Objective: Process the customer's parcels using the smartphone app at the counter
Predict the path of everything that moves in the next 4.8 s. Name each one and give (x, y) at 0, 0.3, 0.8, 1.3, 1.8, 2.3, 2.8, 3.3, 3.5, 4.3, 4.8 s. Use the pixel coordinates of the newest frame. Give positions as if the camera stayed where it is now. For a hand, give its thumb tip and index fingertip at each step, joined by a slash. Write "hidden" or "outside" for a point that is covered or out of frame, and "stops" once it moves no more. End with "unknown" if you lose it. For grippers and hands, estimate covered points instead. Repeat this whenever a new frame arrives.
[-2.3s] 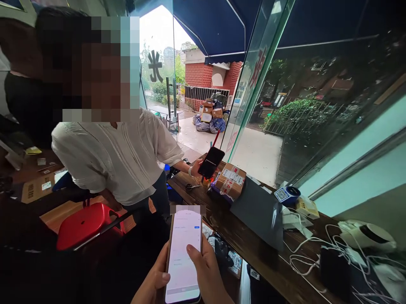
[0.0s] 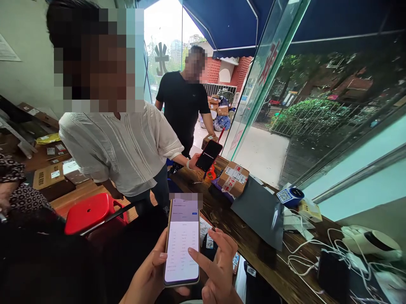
left hand: (167, 250)/(177, 218) (168, 248)/(179, 219) (172, 248)/(180, 217) (170, 247)/(180, 217) (167, 247)/(176, 217) (167, 247)/(177, 217) (170, 254)/(176, 218) (169, 253)/(175, 218) (166, 251)/(173, 217) (164, 255)/(176, 221) (163, 257)/(178, 222)
right hand: (204, 291)/(190, 250) (199, 292)/(186, 256) (200, 233)/(194, 217) (196, 224)/(186, 215) (195, 230)/(184, 216) (194, 234)/(184, 219) (178, 243)/(181, 220) (176, 246)/(181, 220) (181, 245)/(183, 220) (189, 246)/(192, 223) (189, 248)/(192, 223)

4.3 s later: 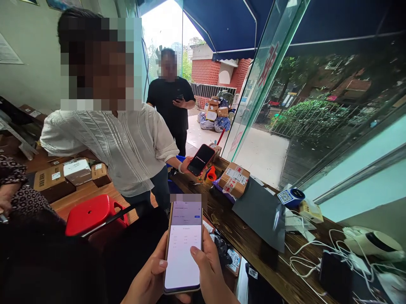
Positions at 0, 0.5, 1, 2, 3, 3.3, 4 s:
smartphone with lit screen: (184, 245) (184, 245) (183, 247) (183, 250) (184, 252) (181, 252) (178, 258)
left hand: (166, 255)/(178, 221) (166, 256)/(181, 222) (165, 259)/(180, 221) (165, 260)/(178, 225) (166, 262)/(179, 225) (163, 266)/(178, 227) (158, 275)/(172, 231)
right hand: (191, 247)/(194, 223) (192, 248)/(194, 223) (192, 249)/(194, 225) (191, 250)/(195, 225) (189, 251)/(190, 225) (185, 254)/(183, 227) (180, 261)/(181, 230)

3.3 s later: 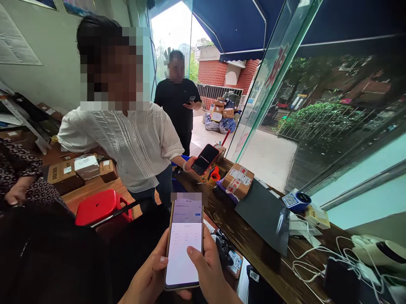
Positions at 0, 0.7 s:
left hand: (170, 252)/(182, 219) (165, 259)/(177, 223)

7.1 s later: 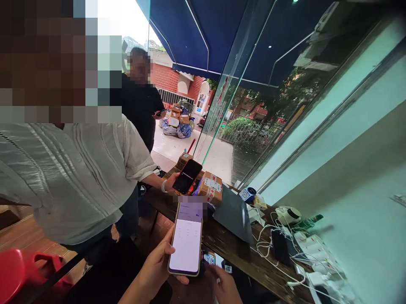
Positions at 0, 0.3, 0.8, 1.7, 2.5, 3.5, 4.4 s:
smartphone with lit screen: (188, 237) (188, 250) (188, 278) (181, 288) outside outside (178, 303)
left hand: (176, 248)/(178, 218) (174, 265)/(181, 229) (172, 298)/(180, 246) outside/(174, 272) outside/(174, 279) outside/(168, 285) outside/(167, 278)
right hand: (207, 264)/(204, 263) (211, 232)/(198, 224) (201, 246)/(190, 241) (194, 254)/(186, 245) (195, 266)/(194, 250) (196, 277)/(191, 257) outside/(188, 250)

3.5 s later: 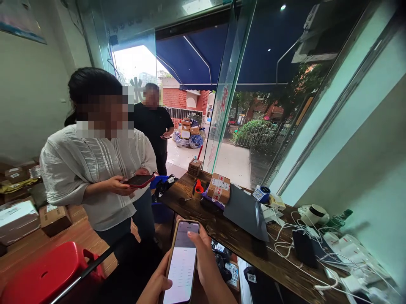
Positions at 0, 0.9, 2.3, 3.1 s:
smartphone with lit screen: (182, 263) (181, 255) (186, 230) (202, 194)
left hand: (166, 284)/(176, 247) (166, 277)/(175, 245) (177, 245)/(180, 224) (199, 203)/(197, 191)
right hand: (190, 230)/(189, 222) (176, 247)/(187, 219) (186, 225)/(187, 208) (207, 189)/(201, 190)

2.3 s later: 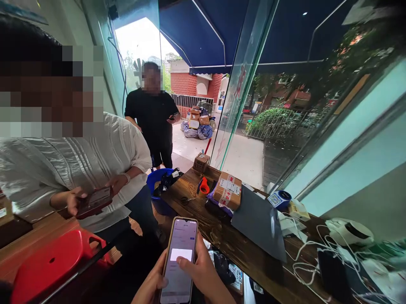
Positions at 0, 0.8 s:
smartphone with lit screen: (180, 261) (206, 204)
left hand: (166, 281)/(173, 247) (200, 218)/(199, 199)
right hand: (179, 258)/(184, 227) (213, 198)/(205, 196)

